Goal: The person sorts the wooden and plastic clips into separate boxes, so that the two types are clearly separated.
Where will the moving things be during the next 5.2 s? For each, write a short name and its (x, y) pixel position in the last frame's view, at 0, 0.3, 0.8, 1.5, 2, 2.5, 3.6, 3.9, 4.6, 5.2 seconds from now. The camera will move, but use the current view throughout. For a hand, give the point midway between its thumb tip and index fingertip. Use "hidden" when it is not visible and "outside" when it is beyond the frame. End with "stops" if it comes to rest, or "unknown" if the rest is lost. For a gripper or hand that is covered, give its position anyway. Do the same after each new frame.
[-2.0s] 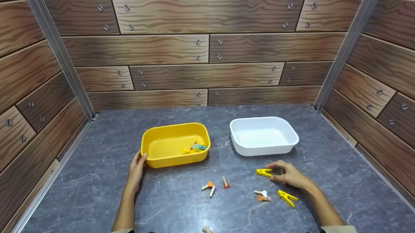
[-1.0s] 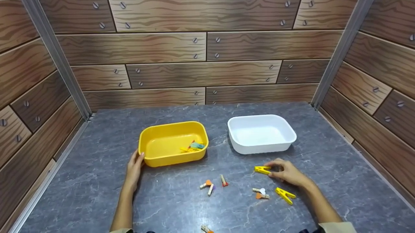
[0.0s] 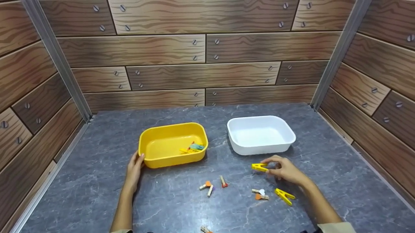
yellow plastic clip: (260, 167) (255, 164) (242, 158) (226, 151) (219, 147) (211, 144) (198, 143) (193, 142) (189, 143) (188, 146)
right hand: (268, 169) (263, 167) (250, 161) (235, 154) (228, 150) (220, 148) (206, 146) (202, 146) (198, 146) (198, 148)

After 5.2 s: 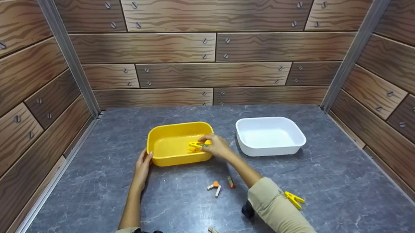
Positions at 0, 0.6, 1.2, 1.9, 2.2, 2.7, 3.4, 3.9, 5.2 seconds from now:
right hand: (206, 148) (206, 148) (210, 147) (236, 154) (257, 160) (284, 176) (294, 195) stops

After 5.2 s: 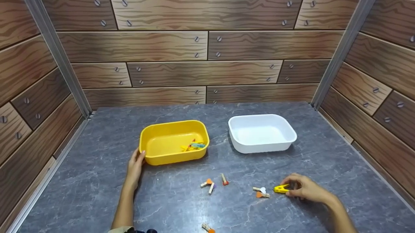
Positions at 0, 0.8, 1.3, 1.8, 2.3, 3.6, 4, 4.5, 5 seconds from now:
yellow plastic clip: (281, 189) (275, 177) (262, 164) (246, 158) (233, 153) (202, 143) (196, 141) (192, 142) (190, 143)
right hand: (287, 190) (280, 178) (268, 167) (253, 160) (239, 156) (211, 146) (205, 145) (200, 145) (199, 146)

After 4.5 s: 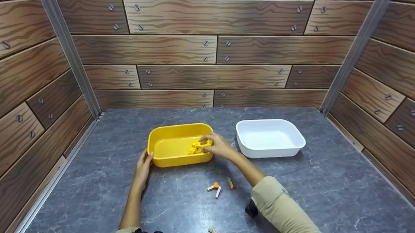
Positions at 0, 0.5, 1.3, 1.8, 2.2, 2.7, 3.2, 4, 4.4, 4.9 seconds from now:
left hand: (158, 152) (159, 153) (158, 153) (158, 153) (158, 153) (157, 153) (149, 151) (202, 184) (217, 216) outside
right hand: (207, 148) (206, 149) (204, 150) (208, 146) (236, 141) (297, 139) (306, 142) stops

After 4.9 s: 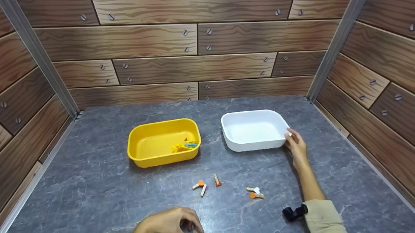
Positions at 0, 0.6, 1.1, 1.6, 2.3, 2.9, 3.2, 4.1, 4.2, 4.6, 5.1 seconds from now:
wooden clip with orange heart: (198, 230) (198, 230) (197, 230) (200, 228) (203, 196) (207, 173) (210, 168) (217, 150) (219, 148) (224, 138) (234, 130)
left hand: outside (205, 231) (204, 230) (204, 226) (207, 197) (210, 175) (213, 170) (221, 153) (222, 151) (228, 140) (238, 134)

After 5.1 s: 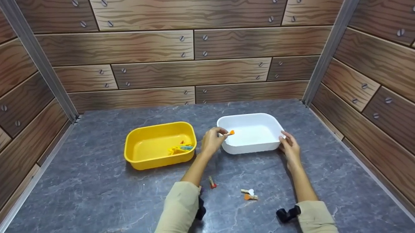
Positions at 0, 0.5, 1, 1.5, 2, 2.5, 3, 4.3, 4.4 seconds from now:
left hand: (233, 136) (237, 139) (237, 140) (237, 140) (238, 140) (237, 143) (215, 159) (200, 190) (200, 190)

